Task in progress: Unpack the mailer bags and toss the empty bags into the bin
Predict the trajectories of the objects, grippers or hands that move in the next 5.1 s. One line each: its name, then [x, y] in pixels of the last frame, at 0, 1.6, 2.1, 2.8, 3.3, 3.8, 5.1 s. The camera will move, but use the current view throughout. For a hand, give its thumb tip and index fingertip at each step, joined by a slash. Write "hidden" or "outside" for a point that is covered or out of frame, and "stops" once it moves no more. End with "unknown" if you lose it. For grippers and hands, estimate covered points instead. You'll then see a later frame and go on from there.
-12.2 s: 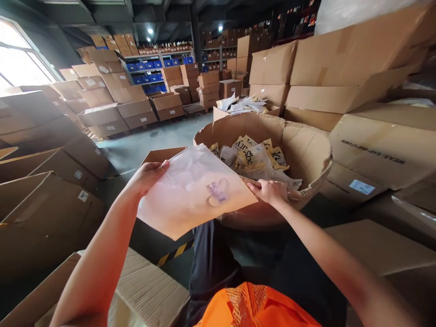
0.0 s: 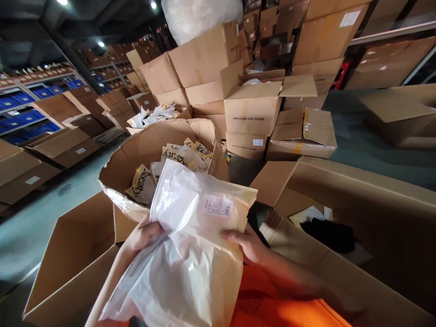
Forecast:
white and yellow mailer bag with label: [187, 250] hidden [238, 238] hidden hidden hidden hidden
white and yellow mailer bag with black lettering: hidden [155, 269] [174, 247] [195, 222] [197, 229] [181, 223] [183, 240]
left hand: [158, 227]/[156, 231] [125, 220]/[129, 224] unknown

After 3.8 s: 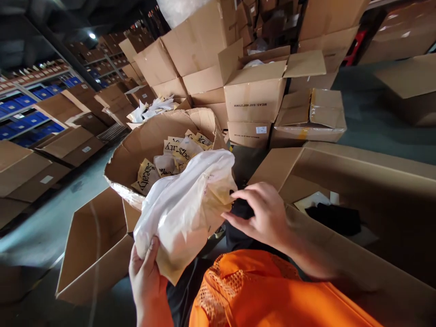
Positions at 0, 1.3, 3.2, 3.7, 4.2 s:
white and yellow mailer bag with black lettering: [185, 213] [189, 229] hidden hidden hidden
crumpled white and yellow mailer bag with barcode: hidden hidden hidden [170, 149] [168, 182]
left hand: [158, 234]/[149, 226] [153, 254]/[141, 241] [162, 239]/[163, 243] [167, 235]/[165, 234] [184, 210]/[188, 193]
right hand: [228, 205]/[238, 197] [239, 191]/[255, 203] unknown

